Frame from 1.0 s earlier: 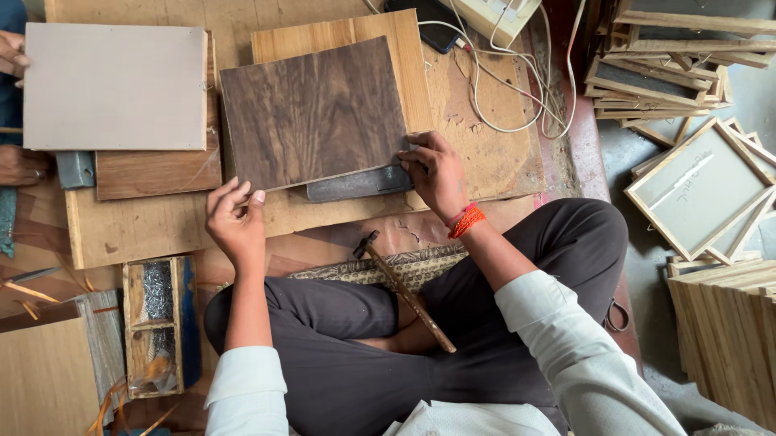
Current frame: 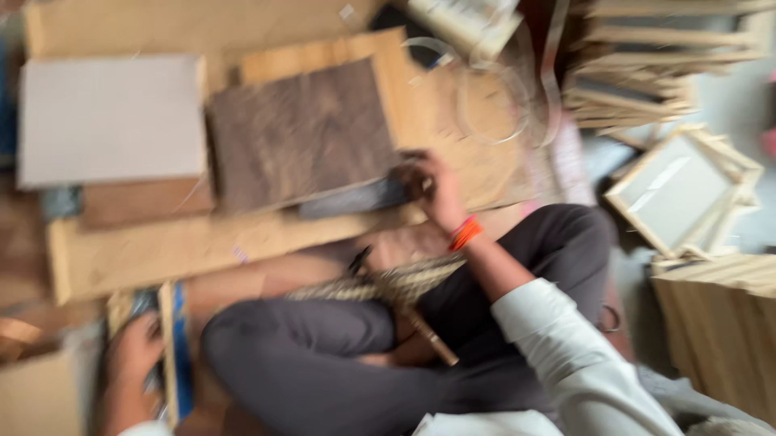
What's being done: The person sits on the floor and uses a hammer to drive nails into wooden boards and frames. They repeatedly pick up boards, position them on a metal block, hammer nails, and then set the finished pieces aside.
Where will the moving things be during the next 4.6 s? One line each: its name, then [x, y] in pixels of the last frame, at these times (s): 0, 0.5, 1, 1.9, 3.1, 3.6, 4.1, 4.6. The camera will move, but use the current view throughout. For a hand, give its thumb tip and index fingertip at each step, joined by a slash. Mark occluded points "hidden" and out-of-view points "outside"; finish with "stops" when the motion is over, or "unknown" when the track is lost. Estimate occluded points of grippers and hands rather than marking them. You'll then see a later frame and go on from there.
dark brown wood-grain board: [303, 136] [305, 137] [305, 137] [305, 137] [304, 144] [333, 121] [367, 117] [367, 117]
wooden-handled hammer: [403, 305] [390, 281] [425, 258] [430, 207] [432, 213] [423, 202] [377, 208] [369, 206]
left hand: [171, 324]/[168, 312] [208, 252]/[205, 238] [307, 194]/[308, 191] [389, 174]/[380, 173] [372, 175]/[355, 129] [288, 198]/[281, 187] [305, 186]/[298, 183] [130, 287]/[125, 288]
right hand: [410, 184]/[399, 166] [412, 325]/[398, 284] [460, 322]/[455, 279] [462, 265]/[458, 234] [463, 270]/[452, 234] [450, 265]/[442, 224] [411, 261]/[400, 223] [406, 259]/[394, 220]

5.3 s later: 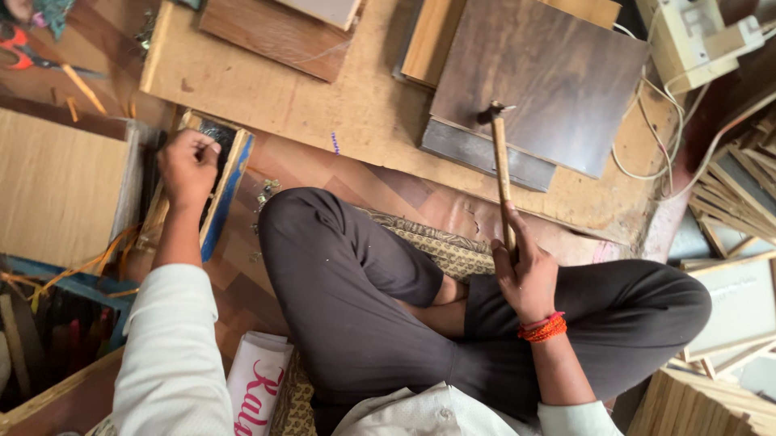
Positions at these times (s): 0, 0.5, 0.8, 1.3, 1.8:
wooden-handled hammer: [503, 177] [503, 177] [496, 170] [497, 169] [519, 181]
left hand: [220, 135]/[215, 133] [453, 116]/[448, 111] [451, 124]/[447, 116] [436, 110]/[448, 97] [435, 113]/[446, 89]
right hand: [498, 242]/[511, 204] [504, 246]/[515, 205] [503, 242]/[512, 211] [504, 238]/[517, 207] [508, 246]/[518, 224]

